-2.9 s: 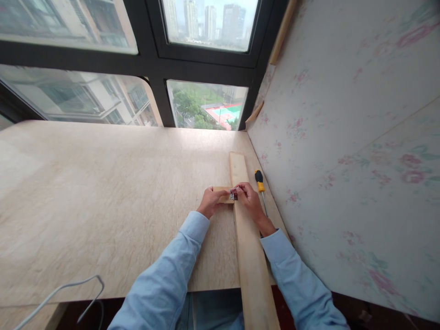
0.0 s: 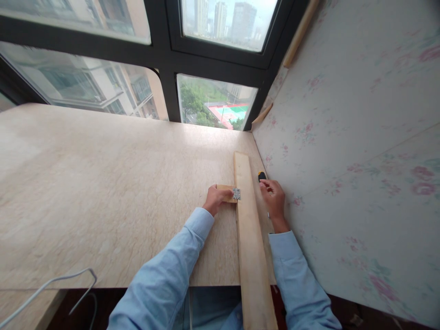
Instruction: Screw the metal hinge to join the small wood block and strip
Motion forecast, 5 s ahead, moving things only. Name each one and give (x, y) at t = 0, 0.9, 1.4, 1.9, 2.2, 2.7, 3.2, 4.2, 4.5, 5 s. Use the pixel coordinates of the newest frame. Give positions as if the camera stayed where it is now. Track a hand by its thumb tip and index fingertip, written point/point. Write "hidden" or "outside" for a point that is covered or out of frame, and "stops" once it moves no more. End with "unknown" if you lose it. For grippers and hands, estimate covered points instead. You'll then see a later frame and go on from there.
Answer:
yellow and black screwdriver: (263, 180) (264, 185) (278, 183) (255, 172) (260, 174) (259, 175) (258, 174) (253, 173) (253, 175) (255, 176)
right hand: (262, 184)/(258, 182) (268, 182)/(260, 176) (276, 188)/(272, 178) (255, 177)/(250, 167) (258, 178)/(253, 169) (258, 178)/(253, 170) (254, 178)/(254, 172) (252, 178)/(246, 169) (248, 179)/(247, 173) (245, 182)/(248, 176)

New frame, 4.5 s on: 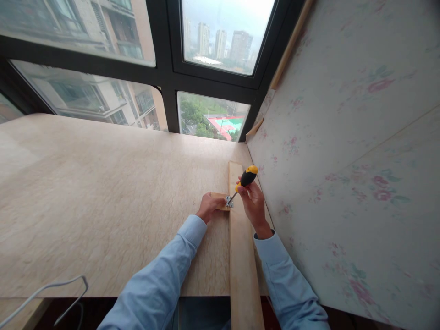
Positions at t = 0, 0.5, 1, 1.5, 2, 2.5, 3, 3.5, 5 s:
right hand: (238, 187)/(238, 182) (235, 190)/(239, 184) (234, 191)/(238, 183) (234, 189)/(242, 179) (242, 183)/(239, 165) (243, 181)/(240, 161) (240, 178)/(242, 166) (234, 178)/(245, 167) (241, 181)/(240, 161)

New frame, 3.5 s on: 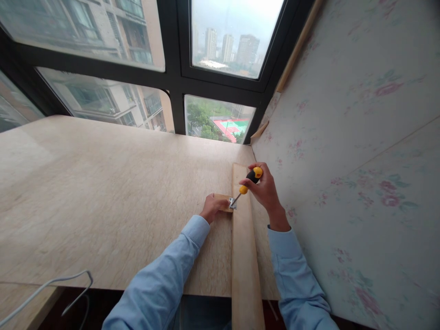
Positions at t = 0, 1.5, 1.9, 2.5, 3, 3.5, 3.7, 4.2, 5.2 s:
right hand: (238, 179)/(249, 169) (245, 182)/(244, 163) (236, 180)/(241, 172) (233, 190)/(243, 176) (245, 189)/(239, 172) (241, 179)/(241, 165) (243, 186)/(238, 169) (242, 180)/(240, 168) (232, 188)/(241, 169)

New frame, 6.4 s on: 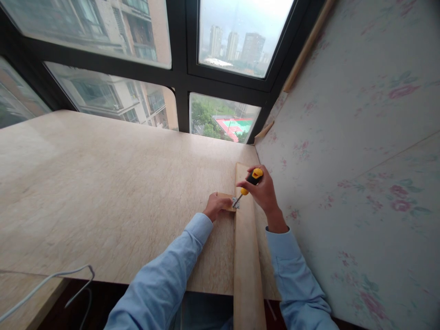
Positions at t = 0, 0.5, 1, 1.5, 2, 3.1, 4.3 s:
yellow and black screwdriver: (248, 185) (244, 185) (254, 176) (247, 178) (244, 180) (248, 181) (251, 179)
right hand: (236, 182)/(249, 173) (245, 185)/(242, 170) (252, 172)/(261, 164) (244, 175)/(252, 165) (242, 179)/(247, 166) (248, 180)/(247, 164) (254, 169)/(258, 159)

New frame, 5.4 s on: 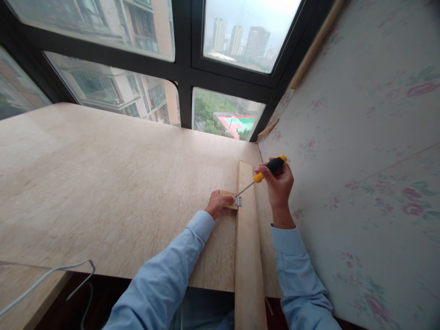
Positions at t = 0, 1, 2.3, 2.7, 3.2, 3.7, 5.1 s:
yellow and black screwdriver: (263, 173) (264, 201) stops
small wood block: (228, 200) (228, 199) (249, 203) (248, 203) (248, 203) (248, 203) (246, 190)
long wood strip: (249, 248) (249, 248) (249, 248) (253, 247) (249, 249) (251, 246) (251, 238)
left hand: (236, 200)/(228, 194) (232, 197)/(229, 194) (257, 235)/(256, 224) (251, 261)/(247, 232) (232, 252)/(248, 247) (199, 235)/(212, 234) (191, 222)/(199, 218)
right hand: (261, 165)/(270, 162) (258, 195)/(263, 190) (258, 190)/(261, 187) (256, 189)/(260, 185) (242, 221)/(254, 200) (242, 224)/(257, 203) (242, 189)/(239, 187)

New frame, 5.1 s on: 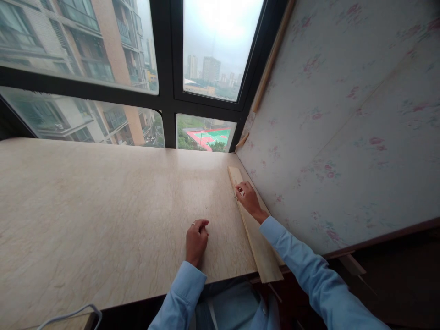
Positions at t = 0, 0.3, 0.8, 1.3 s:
small wood block: (240, 191) (228, 198) stops
right hand: (238, 190)/(235, 189) (224, 202)/(222, 204) (239, 212)/(238, 199) (242, 210)/(241, 199)

